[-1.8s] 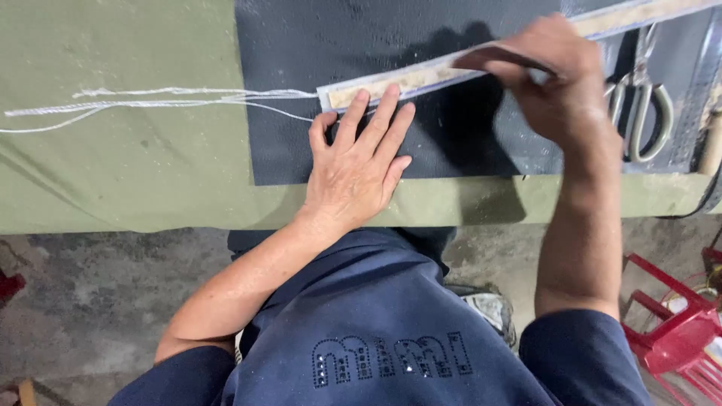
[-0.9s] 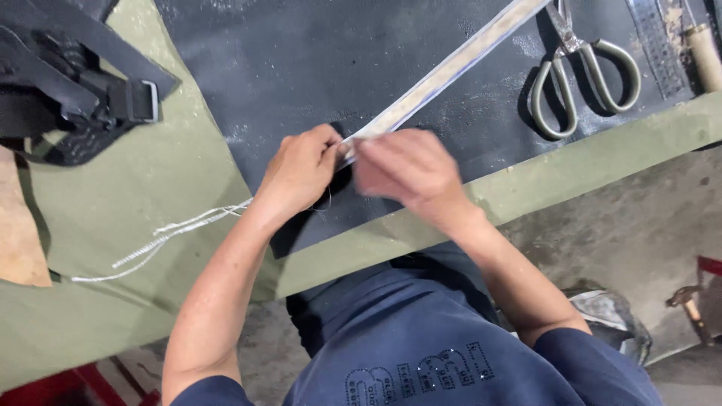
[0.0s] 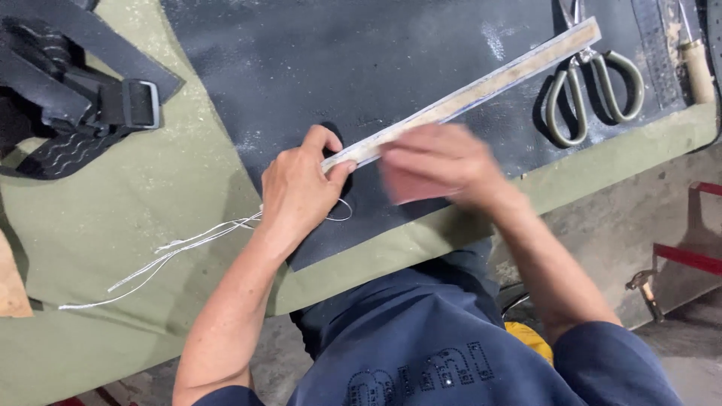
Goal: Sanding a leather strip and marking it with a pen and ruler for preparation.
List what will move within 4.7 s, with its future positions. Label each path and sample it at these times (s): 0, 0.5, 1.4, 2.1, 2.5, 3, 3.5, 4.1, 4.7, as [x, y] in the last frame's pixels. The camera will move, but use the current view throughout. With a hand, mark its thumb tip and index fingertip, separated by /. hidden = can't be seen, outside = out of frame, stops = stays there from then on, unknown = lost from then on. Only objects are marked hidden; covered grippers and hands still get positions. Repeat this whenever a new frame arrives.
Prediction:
long leather strip with white threads: [440, 111] [435, 112] [421, 124] [352, 164] [350, 161] [349, 163] [353, 159] [362, 162] [381, 152]
folded reddish sandpaper: [415, 175] [415, 163] [459, 145] [443, 155] [448, 148] [425, 154] [462, 143] [451, 157] [552, 80]
left hand: [350, 169]/[337, 154] [345, 170]/[335, 143] [341, 175]/[334, 147] [387, 204]/[385, 159] [390, 202]/[385, 157] [387, 199]/[382, 154] [388, 197]/[383, 154] [390, 197]/[388, 159] [396, 195]/[392, 161]
right hand: [397, 170]/[385, 161] [401, 162]/[390, 147] [442, 143]/[436, 136] [422, 152]/[408, 144] [437, 147]/[428, 143] [411, 154]/[403, 147] [444, 138]/[435, 136] [441, 160]/[435, 141] [544, 71]/[538, 59]

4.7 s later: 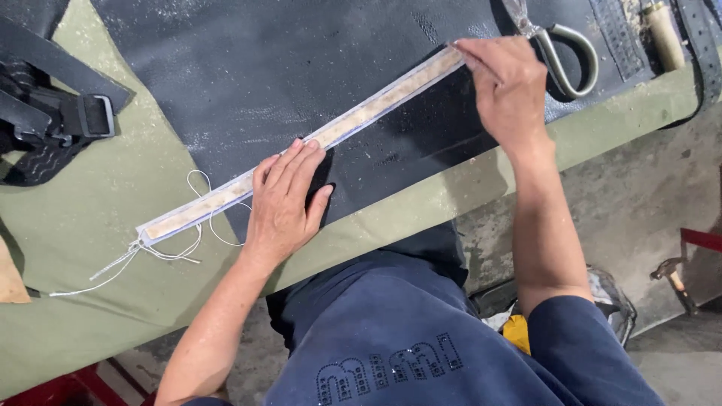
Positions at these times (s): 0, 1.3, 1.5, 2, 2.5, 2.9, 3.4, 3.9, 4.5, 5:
folded reddish sandpaper: [479, 62] [467, 77] [494, 70] [456, 82] [401, 95] [410, 89] [376, 97] [349, 106] [352, 115] [357, 111]
left hand: [328, 184]/[323, 152] [336, 179]/[332, 155] [335, 177]/[331, 154] [320, 158]/[307, 119] [312, 134]/[313, 121] [328, 138]/[310, 118] [317, 157]/[302, 111] [310, 164]/[295, 109] stops
right hand: [470, 53]/[462, 42] [469, 74]/[464, 55] [472, 71]/[473, 54] [437, 84]/[436, 109] [383, 109]/[389, 101] [393, 97]/[391, 93] [360, 112]/[371, 100] [339, 120]/[352, 112] [344, 132]/[340, 102] [348, 126]/[347, 103]

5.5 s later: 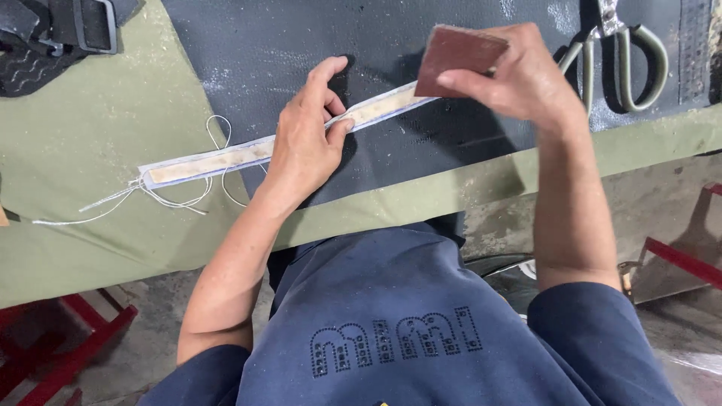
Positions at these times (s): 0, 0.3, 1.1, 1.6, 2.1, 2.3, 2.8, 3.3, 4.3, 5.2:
long leather strip with white threads: [341, 122] [341, 121] [343, 123] [339, 122] [342, 123] [339, 123] [337, 123] [317, 132] [313, 135] [307, 137]
folded reddish sandpaper: [457, 62] [449, 64] [529, 30] [543, 34] [524, 50] [500, 55] [570, 26] [425, 84] [333, 117] [292, 120]
left hand: [344, 124]/[346, 64] [342, 124]/[343, 64] [342, 126]/[345, 69] [342, 124]/[344, 68] [342, 125]/[346, 68] [343, 124]/[346, 67] [340, 127]/[344, 69] [308, 136]/[302, 96] [270, 152]/[247, 111] [244, 162]/[216, 115]
right hand: [438, 78]/[470, 81] [433, 79]/[454, 72] [496, 51]/[496, 50] [518, 52]/[525, 38] [493, 67]/[502, 61] [469, 76]/[463, 68] [546, 40]/[563, 41] [404, 106]/[423, 103] [308, 136]/[342, 127] [265, 139]/[286, 128]

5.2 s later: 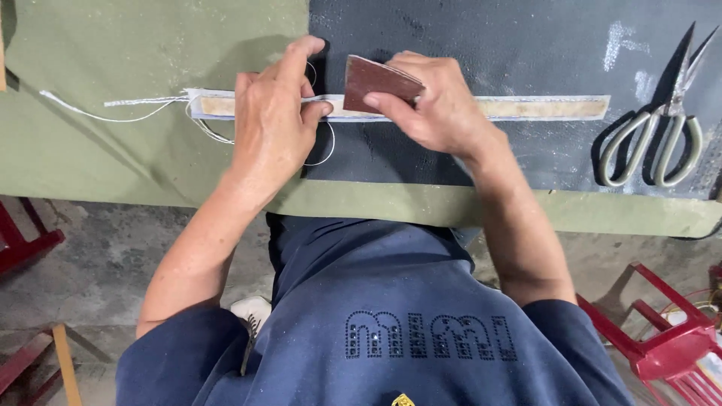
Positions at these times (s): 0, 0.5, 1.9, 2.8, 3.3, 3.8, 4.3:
long leather strip with white threads: [400, 108] [403, 108] [429, 105] [452, 13] [441, 111] [490, 107] [522, 111]
folded reddish sandpaper: [380, 86] [403, 90] [614, 137] [589, 94] [589, 94] [667, 47] [659, 41]
left hand: [318, 111]/[321, 50] [303, 113]/[311, 48] [315, 108]/[356, 106] [235, 17]/[243, 5] [390, 78]/[362, 89] [448, 74]/[432, 80] [590, 157]/[593, 161]
right hand: [365, 95]/[386, 91] [385, 107]/[405, 107] [553, 127]/[623, 82] [674, 65]/[682, 53] [584, 126]/[665, 81] [684, 59]/outside outside

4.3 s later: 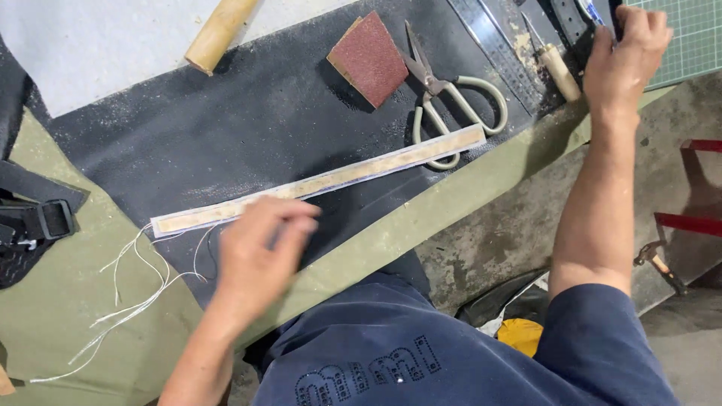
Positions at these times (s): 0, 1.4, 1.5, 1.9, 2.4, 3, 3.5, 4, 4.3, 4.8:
long leather strip with white threads: [322, 183] [322, 183] [322, 183] [322, 183] [318, 180] [327, 182] [333, 188] [340, 180] stops
blue and white pen: [593, 14] hidden hidden [390, 170] [436, 102] [485, 45] [382, 158] [308, 187] stops
clear plastic ruler: [496, 54] hidden hidden [363, 131] [412, 63] [468, 35] [342, 110] [264, 154] [267, 150] [271, 151]
large scissors with grey-green handles: [438, 88] [438, 88] [438, 88] [438, 88] [438, 88] [487, 74] [460, 137] stops
left hand: [304, 217]/[314, 215] [237, 286]/[203, 260] [176, 313]/[132, 296] [135, 288]/[124, 275] [239, 229]/[226, 209] [252, 225]/[254, 213] [252, 236]/[251, 221] [193, 304]/[147, 275] [136, 299]/[123, 290] [114, 332]/[111, 326]

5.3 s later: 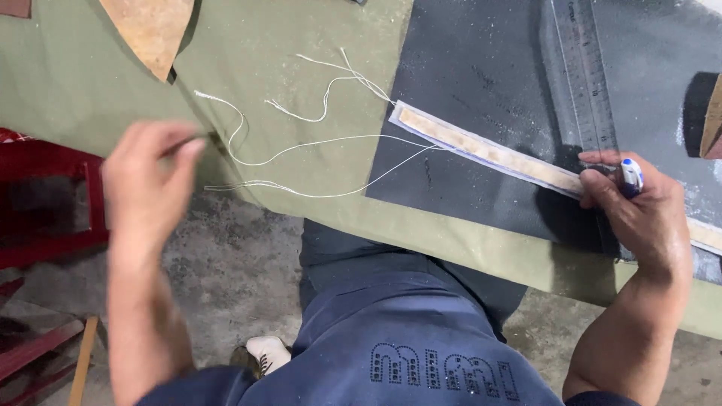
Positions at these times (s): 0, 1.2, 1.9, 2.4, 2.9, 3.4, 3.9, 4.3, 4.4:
long leather strip with white threads: [575, 186] [575, 186] [575, 186] [575, 186] [575, 186] [575, 186] [551, 183] [557, 182] [564, 182]
blue and white pen: [631, 177] [630, 197] [588, 93] [560, 100] [558, 90] [553, 96] [603, 163] [660, 204] [657, 212]
clear plastic ruler: [587, 96] [569, 81] [452, 128] [383, 156] [384, 152] [386, 153] [409, 67] [413, 67] [420, 58]
left hand: [200, 145]/[198, 134] [473, 137]/[482, 104] [390, 163]/[379, 138] [394, 165]/[380, 129] [389, 163]/[381, 129] [387, 162]/[379, 125] [398, 118]/[375, 67] [406, 110]/[407, 63] [405, 98]/[413, 51]
right hand: [586, 171]/[582, 162] [579, 199]/[558, 192] [586, 57]/[531, 96] [587, 62]/[501, 104] [580, 53]/[505, 97] [568, 70]/[503, 110] [560, 166]/[573, 150] [603, 210]/[635, 191] [605, 214]/[633, 206]

